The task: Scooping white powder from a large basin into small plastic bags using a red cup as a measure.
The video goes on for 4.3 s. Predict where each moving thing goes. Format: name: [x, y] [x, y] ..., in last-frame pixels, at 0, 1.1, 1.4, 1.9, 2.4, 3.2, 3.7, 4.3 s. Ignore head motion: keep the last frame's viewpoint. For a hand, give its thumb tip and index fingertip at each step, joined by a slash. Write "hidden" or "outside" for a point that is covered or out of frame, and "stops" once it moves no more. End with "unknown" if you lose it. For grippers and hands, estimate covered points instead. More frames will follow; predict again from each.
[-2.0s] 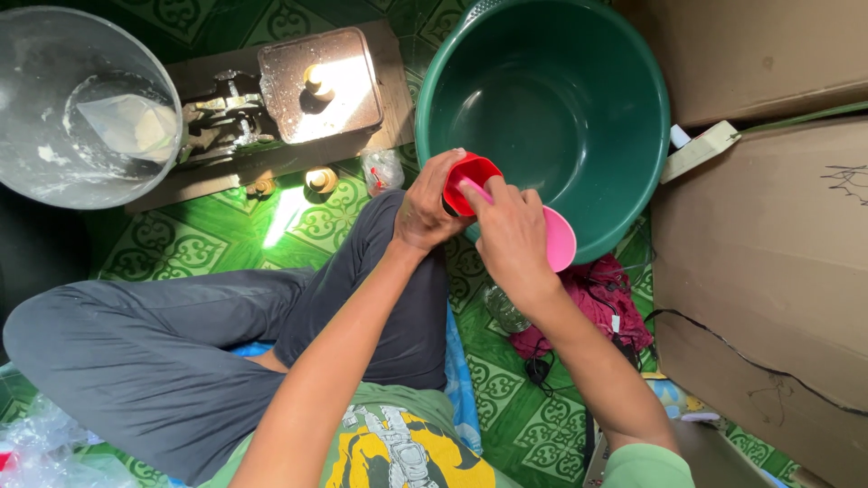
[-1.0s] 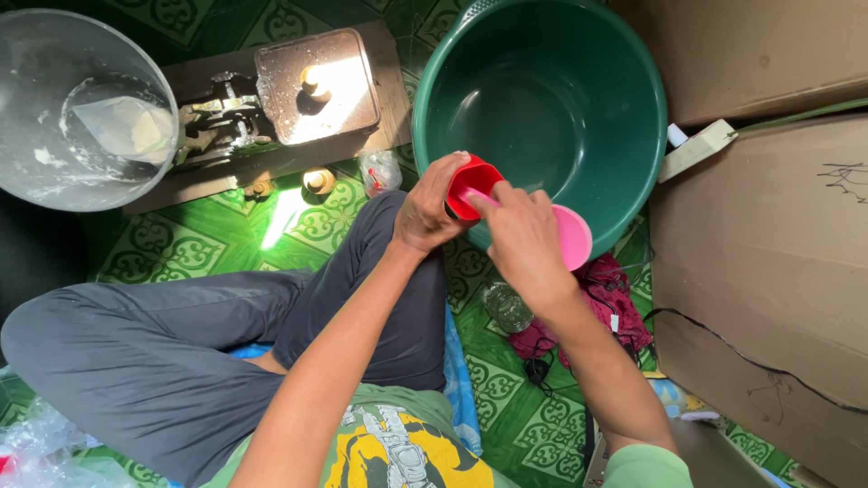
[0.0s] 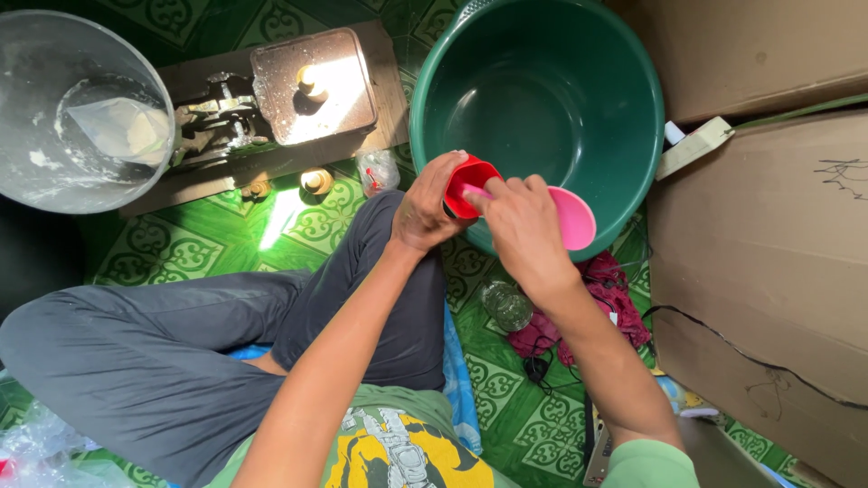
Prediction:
red plastic cup: [471, 187] [472, 184] [470, 177] [471, 180] [471, 182] [475, 180] [494, 170] [529, 166]
pink plastic ladle: [562, 216] [586, 240] [589, 256] [577, 258] [571, 250] [551, 167] [544, 162] [546, 202]
left hand: [479, 198]/[465, 158] [476, 190]/[466, 156] [474, 187]/[466, 156] [475, 189]/[466, 159] [470, 190]/[464, 158] [473, 199]/[470, 153] [462, 185]/[480, 147] [440, 165]/[453, 131]
right hand: [510, 219]/[475, 199] [519, 245]/[495, 195] [528, 257]/[498, 211] [512, 254]/[491, 203] [511, 234]/[485, 192] [530, 183]/[538, 183] [488, 198]/[517, 150] [522, 193]/[550, 196]

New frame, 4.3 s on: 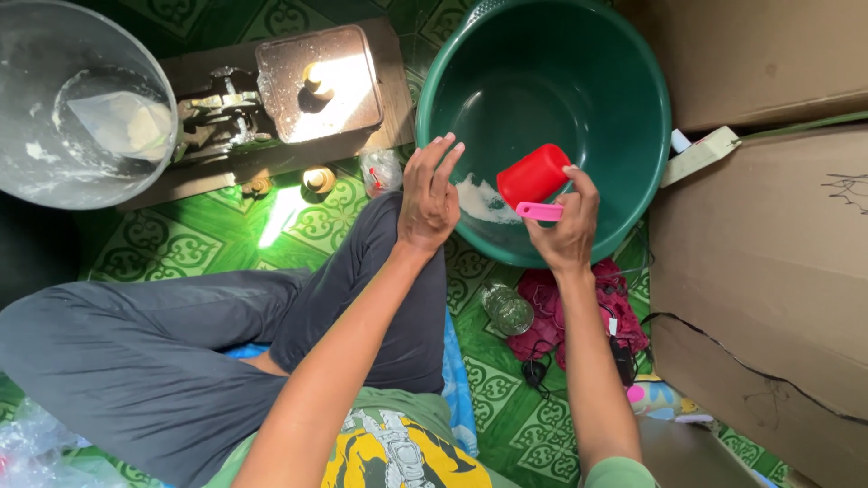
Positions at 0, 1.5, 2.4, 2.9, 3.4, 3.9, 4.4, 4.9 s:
red plastic cup: [533, 176] [476, 185] [470, 185] stops
pink plastic ladle: [549, 213] [569, 260] [544, 262] [550, 239] [559, 202] [560, 194] [556, 244] [557, 247]
left hand: [445, 173]/[460, 140] [478, 198]/[464, 157] [466, 186]/[450, 161] [464, 201]/[460, 160] [468, 197]/[465, 158] [470, 197]/[467, 160] [465, 197]/[461, 160] [456, 189]/[451, 163]
right hand: [525, 203]/[553, 207] [494, 216]/[493, 193] [484, 214]/[478, 196] [476, 201]/[470, 185] [485, 190]/[473, 192] [490, 195]/[479, 199] [502, 207]/[488, 187] [487, 204]/[486, 190]

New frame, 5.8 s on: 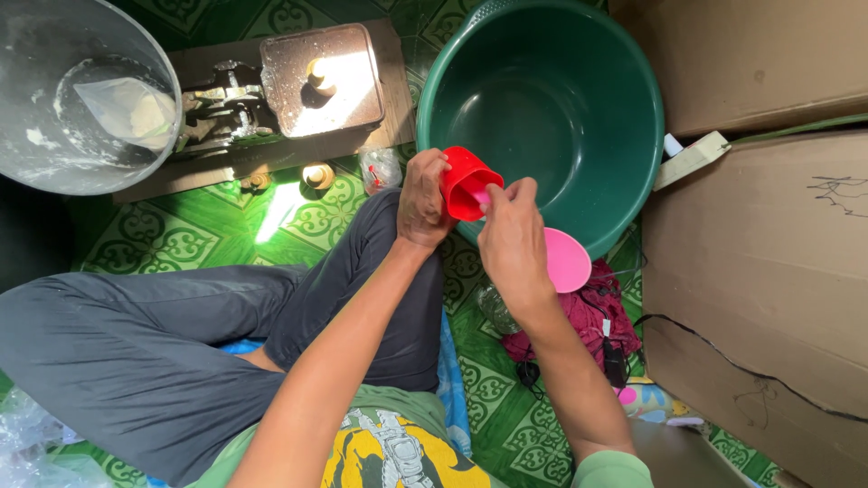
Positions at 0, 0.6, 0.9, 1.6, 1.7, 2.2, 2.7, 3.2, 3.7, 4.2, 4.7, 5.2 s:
red plastic cup: [469, 183] [472, 186] [471, 183] [470, 189] [472, 186] [477, 185] [482, 186] [479, 190] [478, 190] [475, 182] [482, 191] [514, 172]
pink plastic ladle: [553, 252] [556, 250] [562, 257] [563, 214] [558, 213] [564, 220] [574, 204] [573, 204] [564, 224] [576, 221] [536, 196] [545, 207]
left hand: [465, 179]/[451, 166] [465, 179]/[454, 171] [466, 180]/[455, 165] [479, 198]/[470, 157] [476, 200]/[470, 156] [482, 198]/[468, 155] [485, 200]/[477, 154] [485, 200]/[478, 156] [478, 198]/[474, 156] [469, 188]/[467, 153] [473, 197]/[484, 159] [453, 168]/[471, 136]
right hand: [490, 202]/[490, 192] [487, 209]/[490, 201] [493, 208]/[494, 194] [494, 195]/[478, 190] [490, 201]/[472, 195] [495, 205]/[478, 195] [517, 188]/[495, 183] [505, 191]/[496, 189] [502, 213]/[488, 195] [570, 227]/[566, 203] [495, 208]/[499, 156] [511, 204]/[529, 187]

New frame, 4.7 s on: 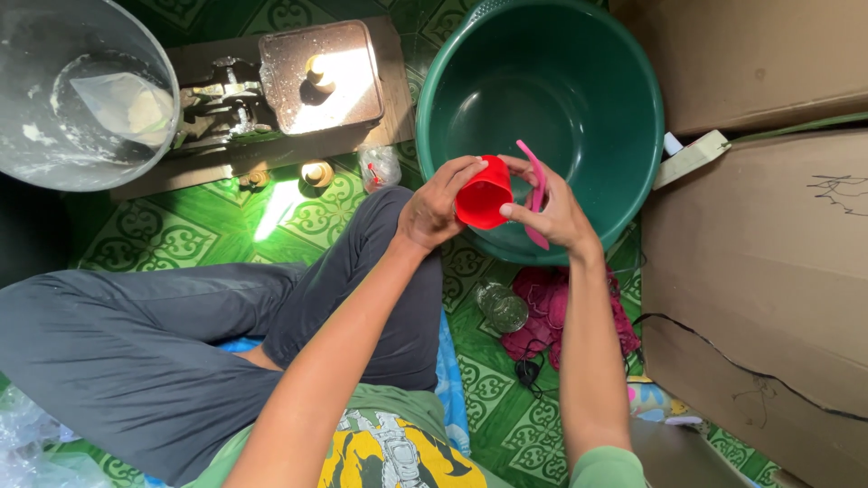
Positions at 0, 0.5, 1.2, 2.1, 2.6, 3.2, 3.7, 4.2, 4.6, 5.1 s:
red plastic cup: [483, 192] [515, 174] [523, 181] [486, 183] stops
pink plastic ladle: [537, 198] [546, 209] [575, 200] [601, 246] [565, 212] [570, 204] [573, 210] [575, 202] [573, 202] [604, 229]
left hand: [474, 199]/[485, 161] [454, 170]/[473, 138] [479, 192]/[492, 150] [493, 200]/[476, 149] [483, 198]/[476, 152] [485, 200]/[477, 155] [487, 197]/[475, 153] [485, 203]/[479, 155] [484, 201]/[476, 155] [474, 193]/[471, 150]
right hand: [496, 210]/[501, 158] [512, 205]/[530, 188] [532, 201]/[545, 165] [522, 206]/[519, 181] [487, 192]/[480, 190] [506, 199]/[484, 193] [509, 202]/[482, 196] [514, 188]/[496, 189] [505, 194]/[490, 194] [524, 216]/[511, 217]

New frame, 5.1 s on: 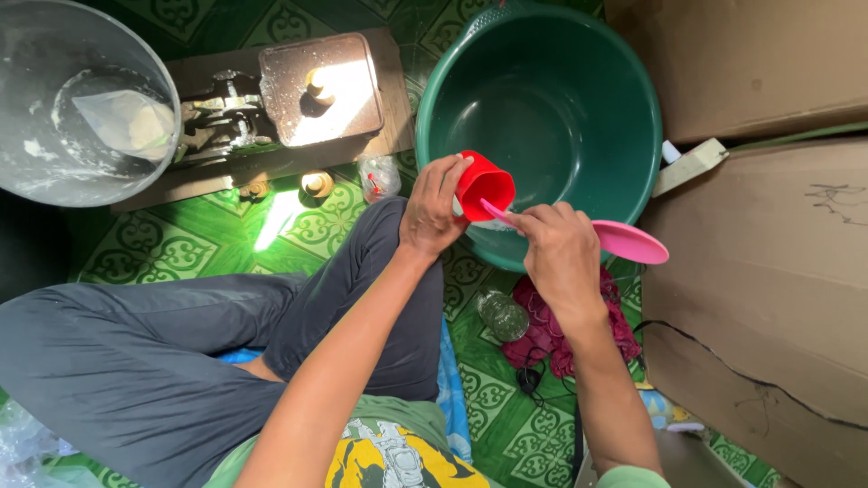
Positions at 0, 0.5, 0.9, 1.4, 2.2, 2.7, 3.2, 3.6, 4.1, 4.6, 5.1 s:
pink plastic ladle: [601, 235] [565, 245] [576, 256] [589, 264] [586, 284] [584, 282] [589, 285] [584, 277] [582, 268] [584, 259] [585, 253]
right hand: [522, 222]/[509, 222] [549, 243]/[545, 221] [550, 221]/[545, 237] [526, 213]/[526, 218] [519, 223]/[511, 215] [520, 228]/[515, 216] [519, 226]/[514, 219] [515, 227]/[517, 225] [514, 231]/[519, 230] [505, 212]/[521, 235] [508, 211]/[523, 232]

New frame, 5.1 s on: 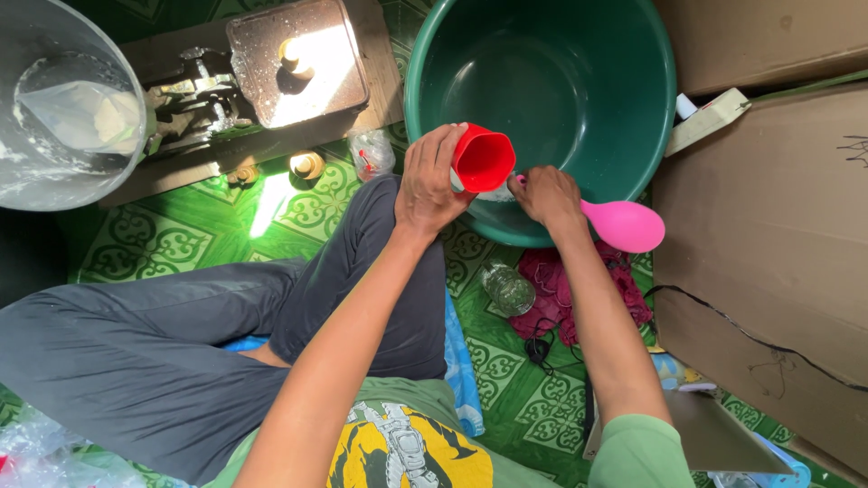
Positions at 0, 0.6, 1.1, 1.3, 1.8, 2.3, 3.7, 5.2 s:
red plastic cup: [481, 159] [479, 159] [473, 165] [468, 166] [462, 163] [458, 166] [459, 161] [463, 159]
pink plastic ladle: [597, 216] [596, 196] [633, 116] [563, 124] [550, 142] [556, 144] [555, 131] hidden
left hand: [478, 176]/[466, 125] [485, 178]/[461, 124] [490, 179]/[460, 128] [489, 172]/[458, 129] [493, 174]/[450, 128] stops
right hand: [513, 179]/[530, 199] [592, 97]/[581, 101] [666, 80]/[663, 62] [637, 119]/[630, 108] [599, 148]/[598, 149] [604, 155]/[602, 155] [564, 135]/[582, 127] unknown

